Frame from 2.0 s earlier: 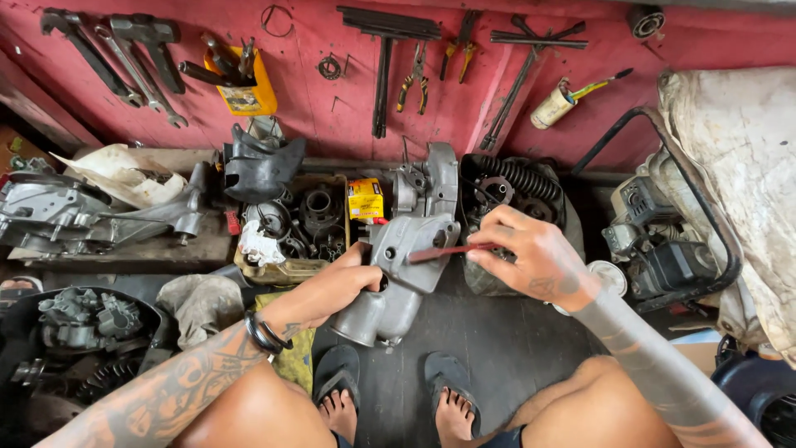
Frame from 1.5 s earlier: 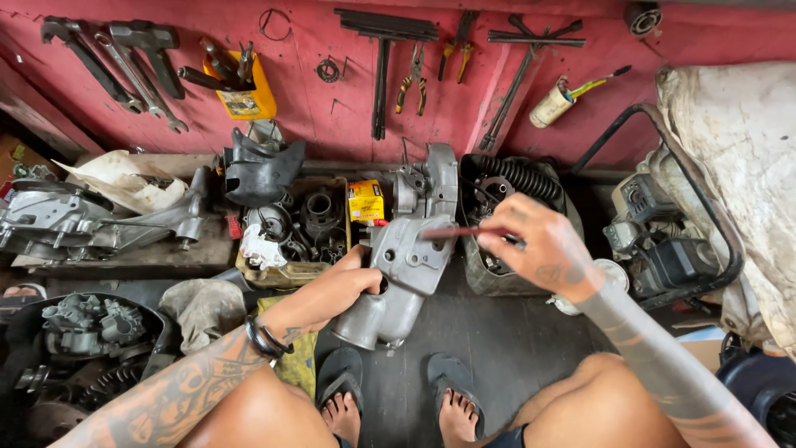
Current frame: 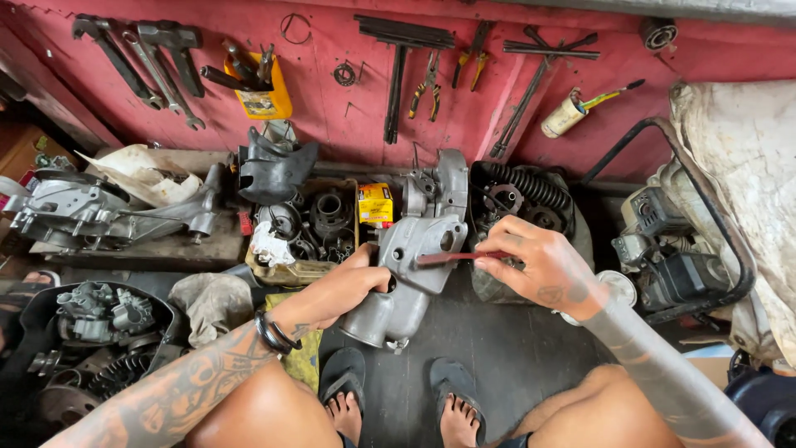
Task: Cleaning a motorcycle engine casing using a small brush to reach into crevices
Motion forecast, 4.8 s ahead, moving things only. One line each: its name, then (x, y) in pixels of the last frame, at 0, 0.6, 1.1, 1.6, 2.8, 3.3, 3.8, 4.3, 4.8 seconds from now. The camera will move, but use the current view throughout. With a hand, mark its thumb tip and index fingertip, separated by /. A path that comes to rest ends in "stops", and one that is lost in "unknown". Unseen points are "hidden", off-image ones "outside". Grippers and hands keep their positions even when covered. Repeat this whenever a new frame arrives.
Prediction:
small red-handled brush: (470, 255) (470, 254) (471, 258) (471, 258) (468, 252) (467, 261) (477, 241) (479, 235) (467, 251)
left hand: (384, 288)/(387, 263) (388, 290)/(384, 255) (387, 288)/(388, 263) (388, 289)/(389, 269) (375, 288)/(370, 277) (375, 291)/(371, 275) (378, 289)/(377, 272) (378, 288)/(372, 275) (377, 291)/(384, 272)
right hand: (481, 260)/(481, 255) (480, 258)/(481, 254) (483, 264)/(482, 255) (482, 263)/(482, 255) (480, 258)/(480, 246) (478, 266)/(474, 253) (486, 248)/(483, 236) (488, 243)/(489, 232) (478, 258)/(478, 247)

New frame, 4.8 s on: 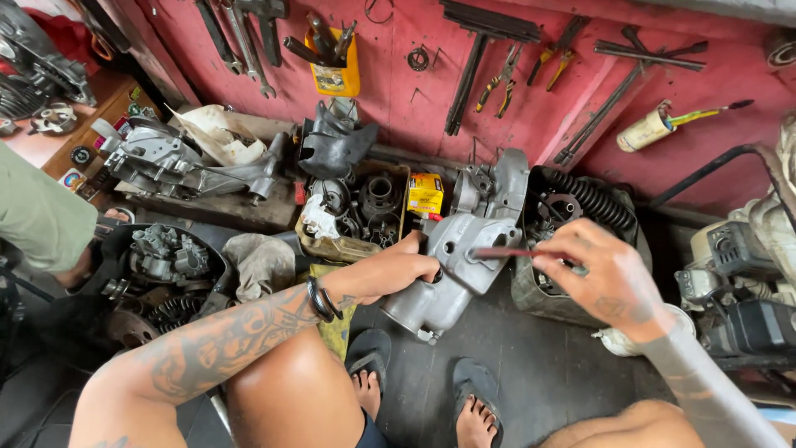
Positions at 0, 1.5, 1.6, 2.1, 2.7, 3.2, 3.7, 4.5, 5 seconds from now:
small red-handled brush: (527, 253) (539, 241) (535, 249) (536, 239) (533, 239) (532, 238) (515, 257) (517, 261) (532, 247)
left hand: (430, 276)/(438, 259) (431, 279)/(428, 247) (428, 280)/(427, 248) (426, 277)/(426, 253) (426, 281)/(429, 249) (425, 280)/(426, 248) (427, 281)/(420, 243) (428, 281)/(429, 249) (428, 281)/(428, 252)
right hand: (539, 261)/(539, 250) (547, 250)/(548, 240) (543, 259)/(542, 248) (541, 250)/(544, 238) (543, 248)/(542, 239) (538, 247)/(540, 237) (524, 263)/(523, 253) (527, 267)/(531, 257) (539, 253)/(541, 246)

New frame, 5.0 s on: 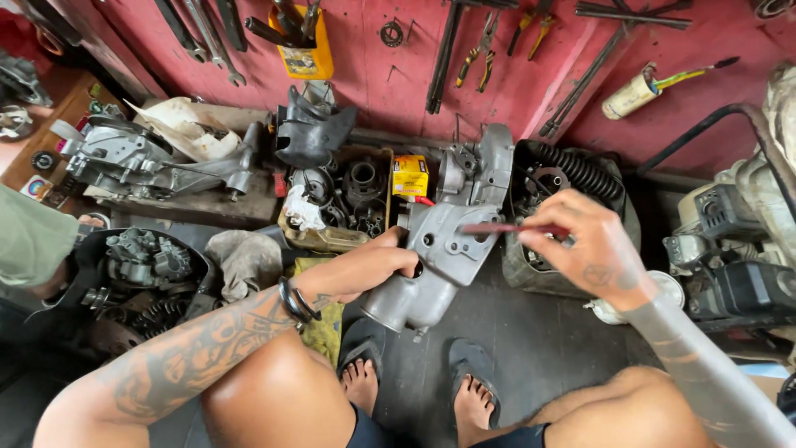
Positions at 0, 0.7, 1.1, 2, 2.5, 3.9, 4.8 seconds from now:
silver metal engine casing: (429, 261) (449, 245) (463, 207) (464, 211) (431, 234) (430, 259) (430, 261)
small red-handled brush: (515, 228) (511, 193) (510, 190) (519, 177) (502, 206) (525, 213) (505, 238)
left hand: (410, 270)/(411, 239) (437, 260)/(431, 221) (453, 231)/(450, 205) (427, 171)/(471, 189) (410, 172)/(450, 203) (417, 176)/(445, 206) (418, 188)/(444, 218)
right hand: (522, 234)/(524, 226) (520, 211)/(514, 212) (512, 180)/(499, 189) (522, 189)/(504, 189) (510, 211)/(499, 208) (526, 218)/(534, 199) (503, 237)/(516, 232)

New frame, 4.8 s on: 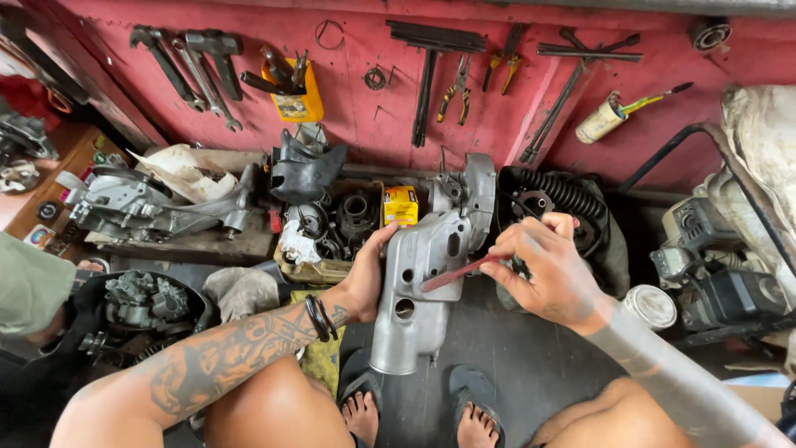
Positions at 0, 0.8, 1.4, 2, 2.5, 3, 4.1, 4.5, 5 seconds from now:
silver metal engine casing: (418, 287) (419, 290) (415, 288) (396, 292) (411, 297) (420, 294) (418, 284) stops
small red-handled brush: (485, 261) (481, 263) (493, 289) (512, 401) (497, 287) (490, 263) (501, 233) (487, 261) (508, 235)
left hand: (401, 219)/(429, 246) (401, 222)/(428, 252) (387, 226)/(424, 244) (382, 227)/(410, 236) (393, 229)/(437, 247) (399, 222)/(434, 249) (398, 204)/(430, 237) (401, 208)/(431, 239) (405, 211)/(434, 241)
right hand: (483, 261)/(494, 256) (481, 262)/(494, 255) (485, 285)/(508, 288) (500, 407)/(489, 402) (490, 287)/(509, 292) (499, 262)/(501, 251) (508, 241)/(508, 230) (493, 261)/(494, 250) (515, 242)/(518, 231)

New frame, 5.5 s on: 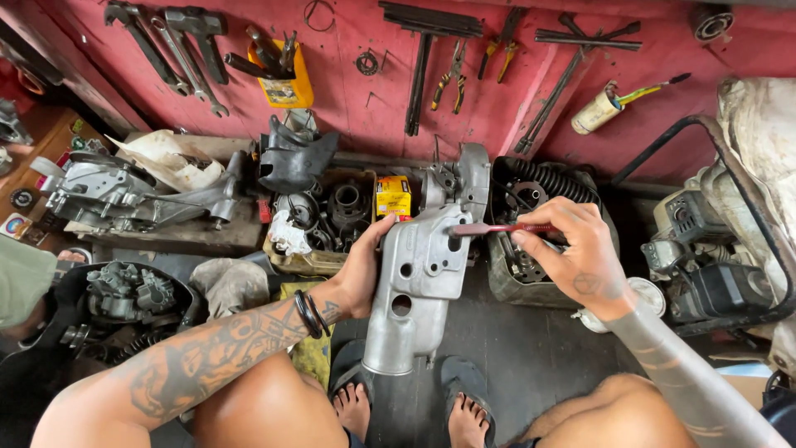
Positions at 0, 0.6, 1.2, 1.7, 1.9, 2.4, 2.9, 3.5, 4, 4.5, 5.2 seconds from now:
small red-handled brush: (504, 228) (503, 231) (495, 248) (496, 239) (485, 266) (492, 259) (501, 239) (505, 236) (494, 247) (487, 263) (502, 234)
right hand: (510, 241)/(513, 233) (507, 244)/(512, 234) (507, 249)/(508, 240) (497, 251)/(500, 242) (494, 264)/(496, 253) (501, 259)/(503, 247) (504, 251)/(509, 239) (509, 246)/(511, 236) (499, 254)/(502, 246) (496, 262)/(498, 255) (507, 249)/(509, 241)

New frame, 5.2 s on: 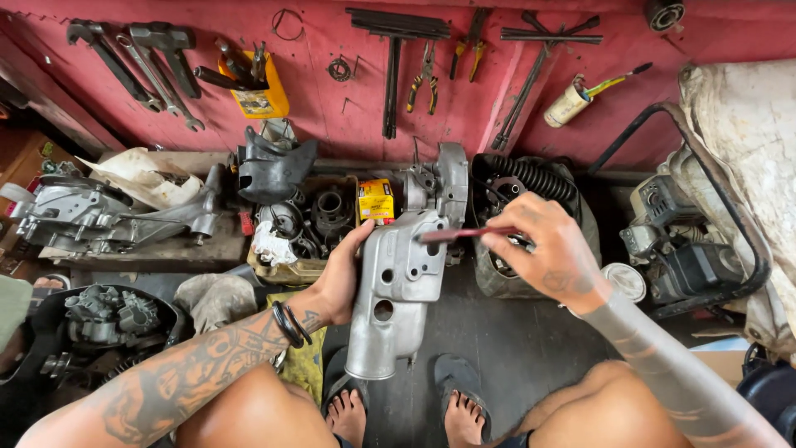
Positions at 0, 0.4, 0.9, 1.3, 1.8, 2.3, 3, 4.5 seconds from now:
small red-handled brush: (475, 231) (469, 253) (480, 235) (472, 261) (481, 246) (480, 241) (482, 244) (477, 259)

